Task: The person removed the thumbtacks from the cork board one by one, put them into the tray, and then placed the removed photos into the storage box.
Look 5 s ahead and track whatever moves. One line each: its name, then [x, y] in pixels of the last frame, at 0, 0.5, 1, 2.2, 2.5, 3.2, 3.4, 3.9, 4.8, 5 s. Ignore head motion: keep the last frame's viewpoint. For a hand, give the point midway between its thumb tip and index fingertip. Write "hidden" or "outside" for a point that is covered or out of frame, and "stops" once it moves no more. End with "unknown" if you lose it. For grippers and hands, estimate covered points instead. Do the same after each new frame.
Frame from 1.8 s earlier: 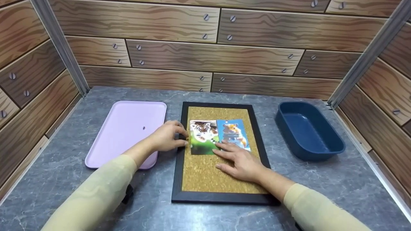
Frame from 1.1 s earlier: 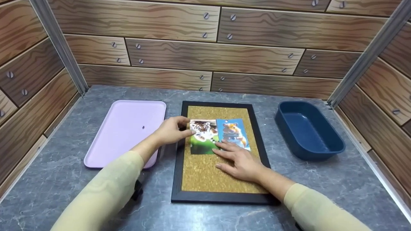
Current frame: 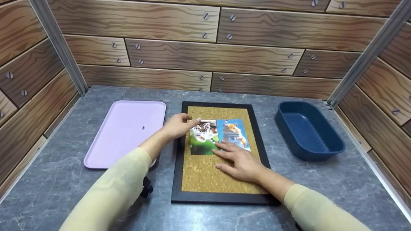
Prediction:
left hand: [202, 123] [204, 124] [205, 123] [200, 120] [201, 120] [206, 127] [206, 130] [206, 136] [205, 139] [204, 139]

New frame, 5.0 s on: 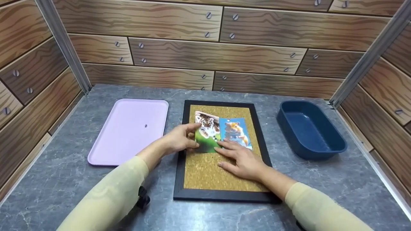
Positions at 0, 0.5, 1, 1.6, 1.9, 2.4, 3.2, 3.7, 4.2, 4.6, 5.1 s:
tiger photo: [207, 133] [207, 132] [206, 132] [203, 128] [206, 126] [209, 124] [215, 123] [219, 122] [229, 119] [246, 116] [266, 115]
left hand: [206, 138] [206, 137] [204, 136] [202, 132] [204, 131] [208, 129] [212, 128] [216, 127] [226, 124] [241, 121] [261, 119]
right hand: [222, 157] [222, 157] [223, 155] [223, 152] [225, 152] [230, 150] [265, 137] [302, 129] [328, 135] unknown

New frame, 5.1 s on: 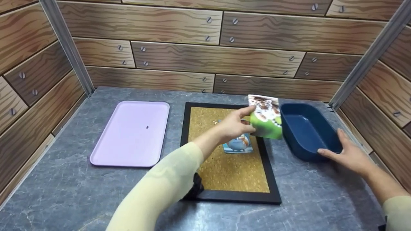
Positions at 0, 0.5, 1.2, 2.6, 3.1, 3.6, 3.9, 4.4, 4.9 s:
tiger photo: [265, 117] [278, 116] [294, 121] [303, 130] [298, 130] [293, 130] [296, 128] [292, 130] [294, 132]
left hand: [260, 121] [272, 121] [292, 125] [303, 134] [303, 135] [304, 133] stops

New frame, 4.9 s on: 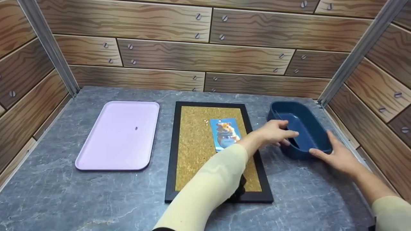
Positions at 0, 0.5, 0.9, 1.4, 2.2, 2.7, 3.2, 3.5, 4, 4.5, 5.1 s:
tiger photo: [284, 130] [290, 137] [292, 137] [293, 138] [297, 136] stops
left hand: [297, 131] [301, 127] [297, 123] [297, 123] [289, 118] [259, 112] [241, 116] [233, 118] [226, 124] [226, 133] [227, 140]

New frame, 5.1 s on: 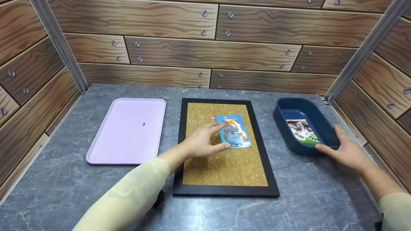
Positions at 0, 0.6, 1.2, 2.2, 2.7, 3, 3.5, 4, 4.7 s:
left hand: [233, 136] [231, 137] [229, 134] [231, 118] stops
right hand: [329, 137] [306, 126] [275, 126] [247, 141] [243, 145] [242, 146] unknown

